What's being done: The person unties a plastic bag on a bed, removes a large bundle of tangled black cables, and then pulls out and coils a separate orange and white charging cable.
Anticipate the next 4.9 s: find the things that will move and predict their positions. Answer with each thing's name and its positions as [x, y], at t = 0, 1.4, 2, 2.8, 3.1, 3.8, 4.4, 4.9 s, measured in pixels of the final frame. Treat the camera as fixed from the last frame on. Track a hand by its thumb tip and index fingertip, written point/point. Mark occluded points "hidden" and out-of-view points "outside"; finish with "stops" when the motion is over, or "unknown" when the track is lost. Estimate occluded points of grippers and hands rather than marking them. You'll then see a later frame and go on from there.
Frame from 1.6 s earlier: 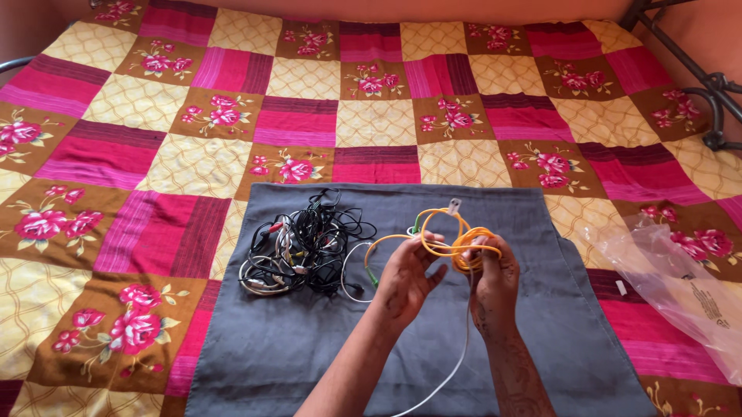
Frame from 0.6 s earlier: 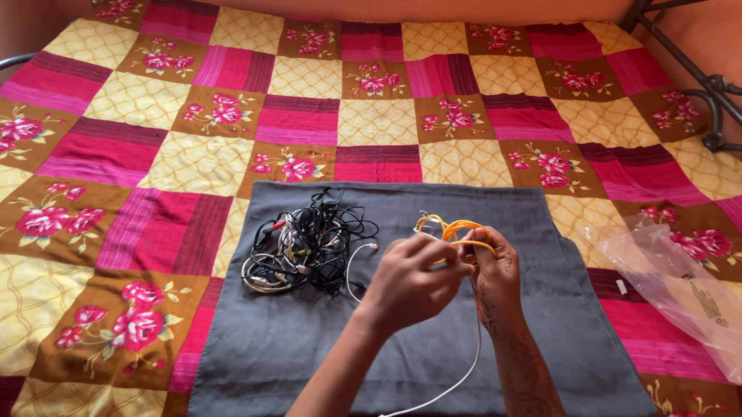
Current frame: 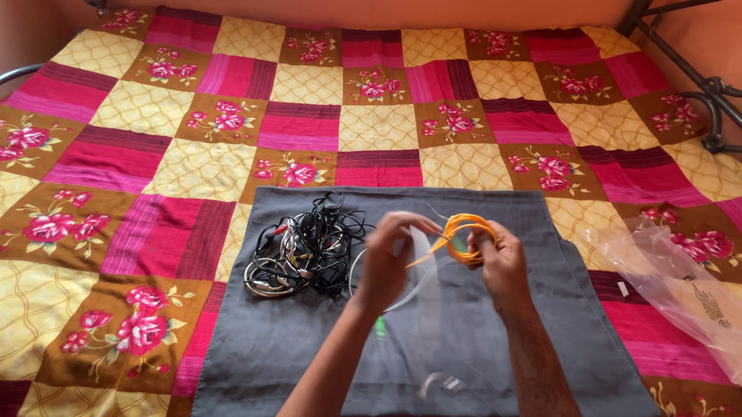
orange cable with green connectors: [466, 237] [480, 219] [398, 224] [319, 234] stops
white charging cable: [422, 266] [369, 210] [342, 195] [395, 256] [448, 253] [436, 288] [426, 291] [429, 263]
left hand: [416, 240]/[427, 229] [289, 213]/[296, 214] [294, 209]/[300, 216] [371, 226]/[380, 228] [420, 258]/[415, 243] [348, 273]/[370, 284] [371, 292]/[386, 286] [409, 273]/[420, 279]
right hand: [478, 226]/[468, 234] [498, 212]/[488, 218] [404, 209]/[402, 221] [442, 232]/[392, 240] [490, 231]/[472, 236] [446, 297]/[436, 289] [394, 334]/[395, 330] [436, 280]/[442, 263]

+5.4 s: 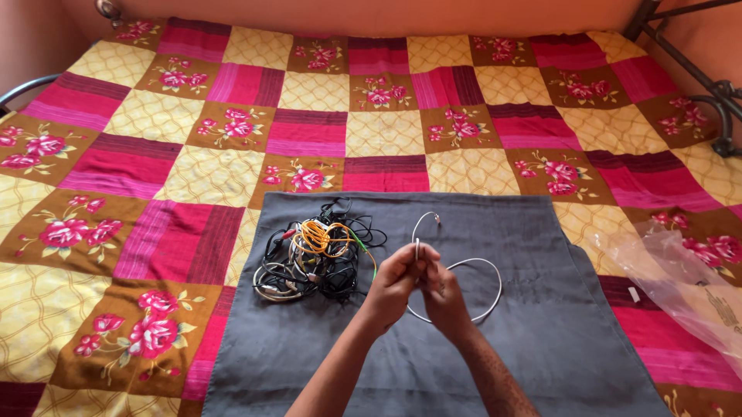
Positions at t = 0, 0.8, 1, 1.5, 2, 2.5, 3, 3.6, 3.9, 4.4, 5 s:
white charging cable: [441, 269] [422, 258] [430, 257] [450, 263] [418, 248] [406, 239] [430, 247] [427, 202] [443, 196] [453, 218] [436, 202]
left hand: [424, 265]/[437, 258] [414, 261]/[423, 254] [434, 270]/[439, 264] [451, 278]/[456, 292] [416, 238]/[425, 241] [405, 241]/[413, 231] [442, 255]/[443, 262] [430, 197]/[439, 203] [456, 196]/[456, 201] [465, 232]/[469, 240] [447, 208]/[453, 200]
right hand: [419, 273]/[409, 262] [421, 284]/[418, 281] [432, 279]/[434, 273] [463, 254]/[462, 248] [425, 256]/[413, 258] [424, 270]/[426, 264] [451, 240]/[447, 231] [440, 238]/[429, 230] [446, 244]/[447, 238] [482, 215]/[479, 205] [441, 241]/[434, 236]

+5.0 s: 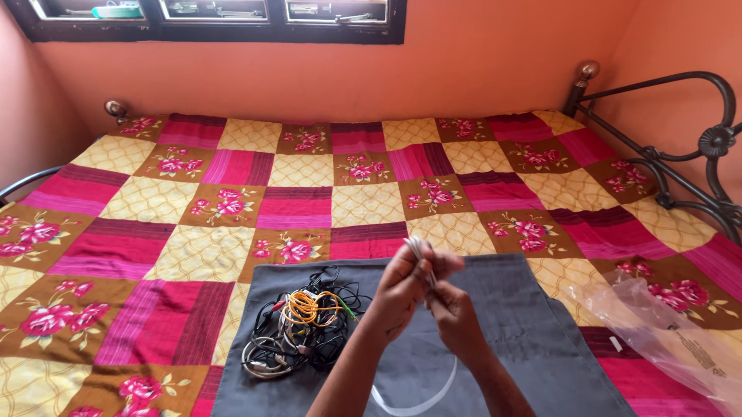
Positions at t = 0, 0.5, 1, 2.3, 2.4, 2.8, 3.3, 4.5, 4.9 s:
white charging cable: [420, 257] [402, 248] [405, 256] [428, 297] [431, 296] [405, 267] [412, 276] [433, 313] [437, 318]
left hand: [430, 264]/[435, 256] [408, 249]/[414, 246] [413, 254]/[420, 262] [411, 269]/[420, 290] [412, 272]/[419, 292] [383, 249]/[393, 260] [418, 277]/[419, 285] [425, 292]/[423, 296] [433, 294]/[430, 299]
right hand: [428, 294]/[421, 289] [432, 306]/[436, 305] [440, 319]/[440, 312] [438, 285]/[427, 270] [440, 282]/[426, 269] [416, 314]/[409, 301] [431, 317]/[436, 311] [439, 308]/[427, 296] [441, 306]/[444, 289]

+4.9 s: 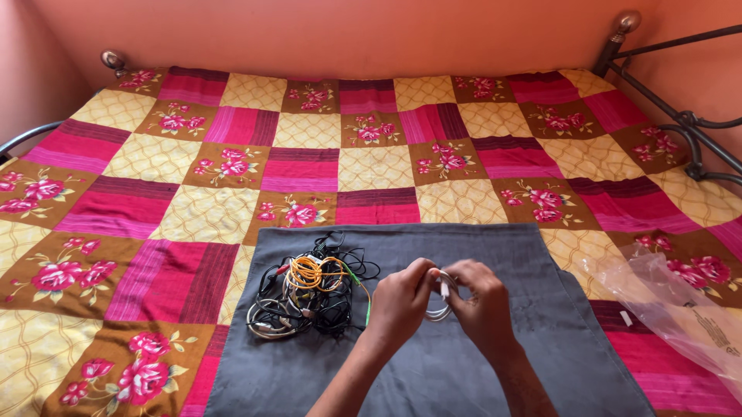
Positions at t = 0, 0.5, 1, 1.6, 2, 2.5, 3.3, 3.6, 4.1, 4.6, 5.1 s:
white charging cable: [438, 294] [433, 293] [433, 309] [422, 275] [424, 272] [435, 273] [431, 277] [423, 275] [418, 269] [426, 289] [429, 291]
left hand: [435, 270]/[432, 275] [435, 271]/[436, 272] [436, 290]/[437, 290] [413, 255]/[415, 263] [417, 264]/[426, 273] [425, 268]/[436, 278] [395, 262]/[417, 279] [401, 261]/[414, 281] [406, 265]/[414, 289] [418, 262]/[424, 275] [422, 262]/[427, 271]
right hand: [443, 283]/[446, 265] [444, 281]/[446, 277] [476, 271]/[472, 265] [432, 303]/[434, 277] [440, 282]/[438, 260] [446, 278]/[446, 256] [460, 273]/[451, 262] [447, 275]/[442, 266] [423, 278]/[414, 249] [434, 288]/[439, 267] [427, 289]/[429, 276]

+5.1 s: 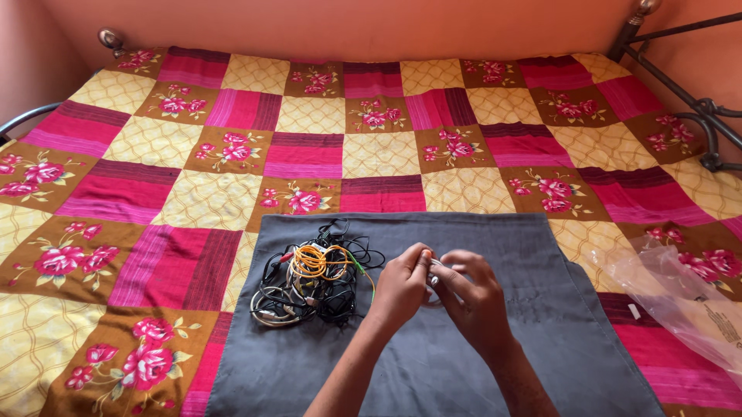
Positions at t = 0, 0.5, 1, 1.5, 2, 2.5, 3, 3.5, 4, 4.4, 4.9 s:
white charging cable: [436, 281] [453, 289] [444, 303] [428, 298] [436, 297] [444, 291] [451, 282] [434, 279] [434, 285] [442, 282] [504, 235]
left hand: [429, 252]/[434, 262] [442, 263]/[448, 270] [447, 287]/[436, 288] [432, 280]/[421, 290] [422, 300]/[440, 294] [428, 296]/[436, 291] [436, 286]/[439, 279] [420, 276]/[424, 262] [420, 282]/[422, 266] [421, 276]/[421, 265] [420, 310]/[413, 285]
right hand: [435, 280]/[436, 266] [461, 266]/[459, 265] [460, 272]/[459, 266] [432, 293]/[433, 270] [446, 287]/[446, 272] [460, 280]/[454, 268] [463, 278]/[463, 264] [459, 279]/[448, 269] [457, 284]/[448, 274] [460, 285]/[453, 276] [516, 240]/[518, 236]

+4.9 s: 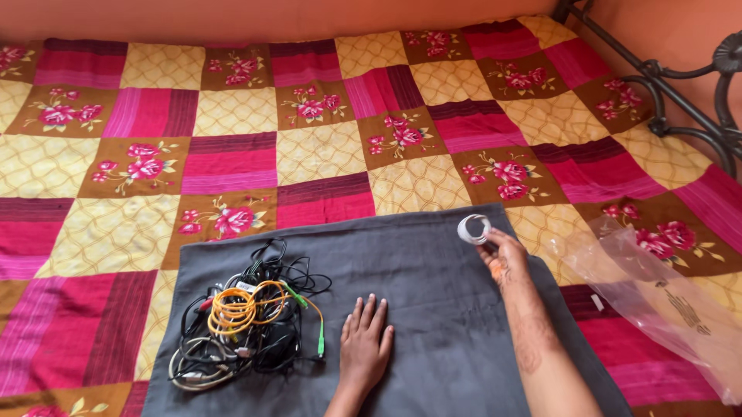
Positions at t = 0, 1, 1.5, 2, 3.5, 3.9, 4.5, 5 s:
orange cable with green connectors: [240, 309] [240, 309] [240, 309] [240, 309] [276, 295] [250, 295] [327, 320] [356, 317]
white charging cable: [474, 229] [484, 213] [488, 205] [489, 209] [499, 224] stops
left hand: [391, 329]/[382, 302] [393, 315]/[386, 289] [394, 315]/[386, 288] [393, 314]/[386, 287] [252, 315]/[264, 272] [248, 287]/[245, 277] [328, 296]/[322, 291] [347, 311]/[350, 306]
right hand: [487, 234]/[489, 229] [466, 221]/[482, 196] [456, 227]/[476, 191] [479, 227]/[481, 208] [387, 336]/[387, 313] [382, 337]/[384, 316] [384, 333]/[387, 317] [412, 311]/[406, 291]

